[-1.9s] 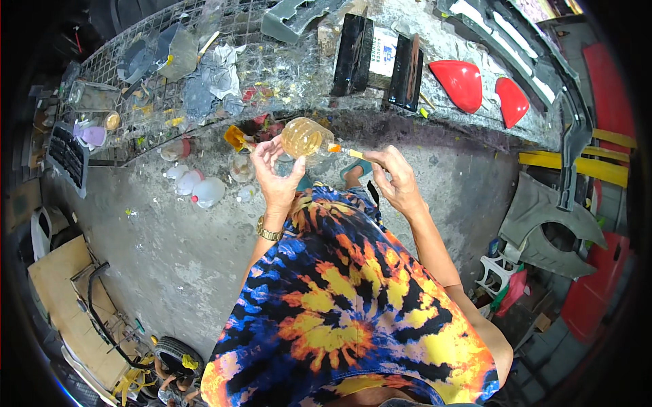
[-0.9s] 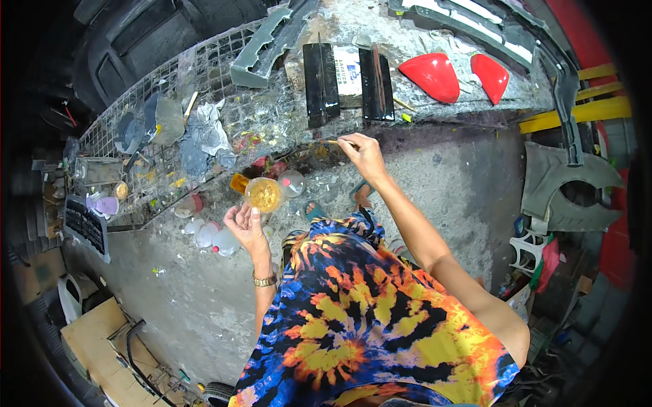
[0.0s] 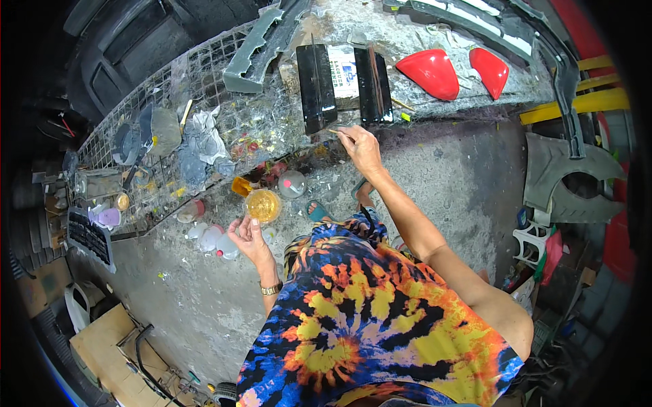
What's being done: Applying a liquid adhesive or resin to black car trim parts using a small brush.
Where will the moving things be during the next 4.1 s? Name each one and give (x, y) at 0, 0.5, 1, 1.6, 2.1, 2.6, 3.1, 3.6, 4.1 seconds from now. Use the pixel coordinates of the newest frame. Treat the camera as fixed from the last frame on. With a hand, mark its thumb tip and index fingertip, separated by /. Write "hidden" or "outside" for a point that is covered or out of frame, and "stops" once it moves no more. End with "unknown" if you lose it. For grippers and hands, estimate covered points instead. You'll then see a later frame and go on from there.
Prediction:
clear plastic cup of amber resin: (263, 206) (262, 201) (292, 177) (274, 196) (274, 201) (277, 203) (271, 209) (273, 208) (287, 204)
small wooden brush with orange bristles: (339, 134) (350, 126) (328, 168) (349, 138) (353, 133) (356, 135) (332, 145) stops
left hand: (254, 220)/(239, 219) (254, 215)/(238, 215) (283, 188)/(262, 181) (262, 207)/(247, 204) (263, 211)/(245, 207) (266, 212)/(248, 209) (262, 220)/(244, 215) (262, 219)/(247, 216) (281, 216)/(265, 213)
right hand: (341, 135)/(342, 130) (354, 127)/(355, 123) (347, 160)/(342, 163) (366, 141)/(359, 141) (369, 138)/(362, 136) (367, 147)/(365, 141) (336, 159)/(338, 150) (343, 158)/(344, 149) (342, 147)/(343, 143)

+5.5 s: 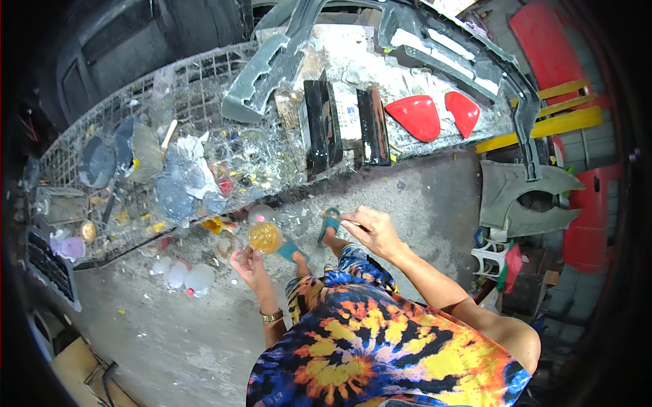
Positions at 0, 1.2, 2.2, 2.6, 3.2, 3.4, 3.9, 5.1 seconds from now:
clear plastic cup of amber resin: (265, 238) (262, 195) (294, 238) (305, 251) (308, 242) (307, 242) (308, 242) (305, 232)
small wooden brush with orange bristles: (343, 220) (398, 103) (382, 104) (342, 98) (339, 138) (341, 150) (339, 139) (334, 78)
left hand: (255, 251)/(240, 248) (257, 208)/(246, 209) (294, 257)/(282, 259) (305, 268)/(297, 272) (309, 258)/(301, 262) (310, 259)/(302, 263) (310, 259)/(303, 263) (308, 250)/(301, 254)
right hand: (347, 224)/(346, 216) (421, 98)/(413, 99) (391, 110)/(385, 103) (350, 111)/(346, 101) (353, 156)/(344, 145) (357, 168)/(348, 158) (347, 131)/(342, 132) (342, 73)/(338, 74)

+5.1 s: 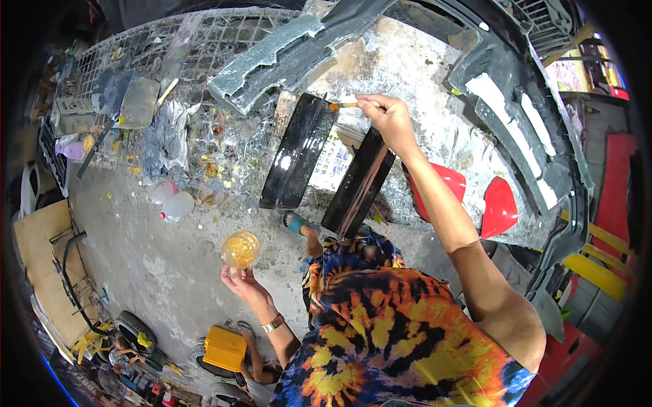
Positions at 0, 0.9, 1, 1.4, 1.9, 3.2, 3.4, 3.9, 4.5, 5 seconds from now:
small wooden brush with orange bristles: (350, 105) (329, 129) (341, 109) (337, 124) (283, 140) (265, 200) (281, 148) (292, 130) (271, 182) (271, 193)
right hand: (364, 103)/(360, 102) (341, 124)/(338, 123) (355, 103)/(352, 103) (355, 113)/(352, 114) (296, 131)/(292, 128) (276, 203)/(274, 194) (289, 139)/(290, 135) (300, 132)/(303, 127) (286, 190)/(278, 183) (281, 203)/(278, 196)

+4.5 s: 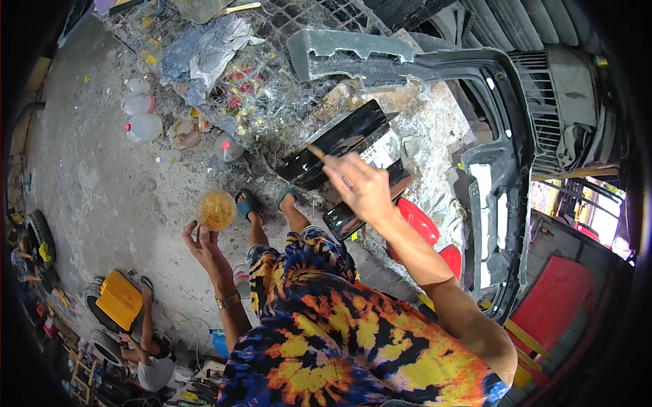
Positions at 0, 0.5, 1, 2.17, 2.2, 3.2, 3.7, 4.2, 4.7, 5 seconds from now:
clear plastic cup of amber resin: (216, 210) (214, 211) (216, 210) (264, 233) (265, 233) (272, 222) (266, 220) stops
small wooden brush with orange bristles: (323, 158) (313, 167) (376, 117) (407, 235) (418, 237) hidden hidden hidden hidden hidden
left hand: (202, 227)/(195, 220) (200, 229)/(195, 222) (200, 228)/(196, 220) (246, 233)/(233, 210) (248, 235)/(236, 210) (258, 223)/(251, 198) (248, 222)/(242, 198) (252, 223)/(244, 198) (251, 222)/(243, 197) (248, 217)/(242, 194)
right hand: (333, 172)/(331, 162) (317, 181)/(318, 173) (381, 125)/(384, 122) (415, 252)/(415, 243) (431, 252)/(431, 245) (361, 220)/(361, 218) stops

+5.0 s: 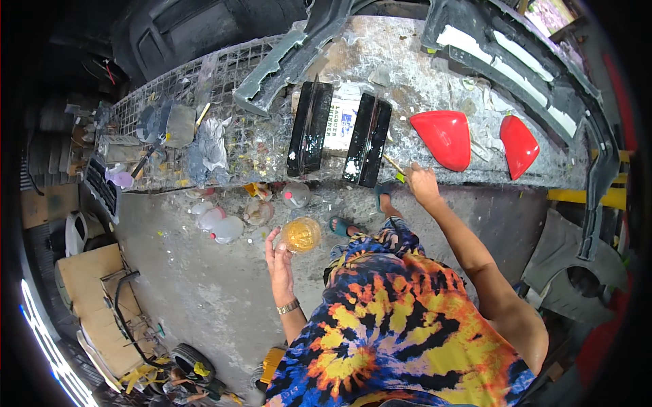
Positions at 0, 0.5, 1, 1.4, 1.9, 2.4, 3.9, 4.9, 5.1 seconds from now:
clear plastic cup of amber resin: (302, 235) (286, 238) (285, 243) (282, 246) (281, 245) (287, 238) (292, 233) (290, 237) (291, 239)
small wooden brush with orange bristles: hidden (410, 125) (321, 119) (318, 128) (325, 132) (332, 125) (356, 89) (379, 123) (377, 128)
left hand: (281, 243)/(275, 229) (267, 244)/(265, 231) (266, 251)/(265, 239) (265, 255)/(265, 243) (264, 254)/(264, 242) (269, 249)/(267, 238) (275, 246)/(270, 234) (273, 250)/(268, 240) (275, 251)/(273, 241)
right hand: (408, 177)/(409, 176) (429, 132)/(424, 128) (327, 124)/(329, 124) (327, 131)/(326, 128) (336, 131)/(334, 130) (343, 124)/(342, 124) (367, 91)/(366, 89) (402, 110)/(395, 113) (401, 115)/(393, 121)

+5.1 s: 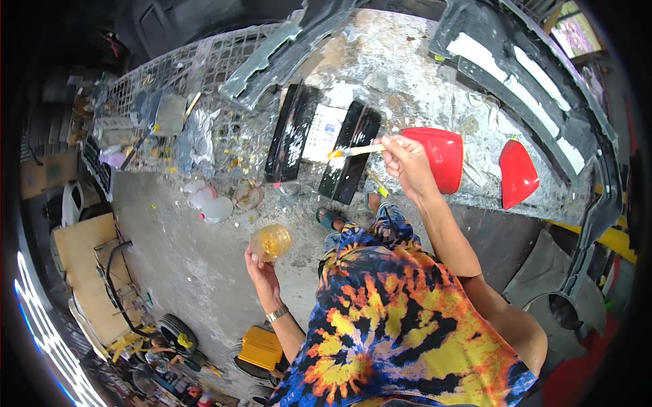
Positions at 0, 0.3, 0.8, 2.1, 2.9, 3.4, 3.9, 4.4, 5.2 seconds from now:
clear plastic cup of amber resin: (270, 242) (277, 244) (265, 251) (246, 238) (253, 243) (245, 238) (244, 225) (257, 216) (268, 229)
small wooden brush with orange bristles: (360, 151) (374, 149) (382, 159) (382, 154) (406, 129) (394, 161) (408, 165) (397, 174) (362, 166)
left hand: (253, 254)/(253, 242) (261, 255)/(260, 242) (252, 264)/(254, 253) (234, 250)/(243, 245) (241, 258)/(248, 249) (236, 250)/(241, 240) (236, 239)/(239, 228) (246, 229)/(251, 218) (256, 243)/(260, 233)
right hand: (386, 140)/(378, 145) (399, 137)/(392, 142) (407, 152)/(399, 151) (403, 155)/(397, 150) (428, 140)/(421, 136) (409, 173)/(401, 167) (422, 182)/(414, 174) (414, 184)/(409, 178) (369, 183)/(369, 174)

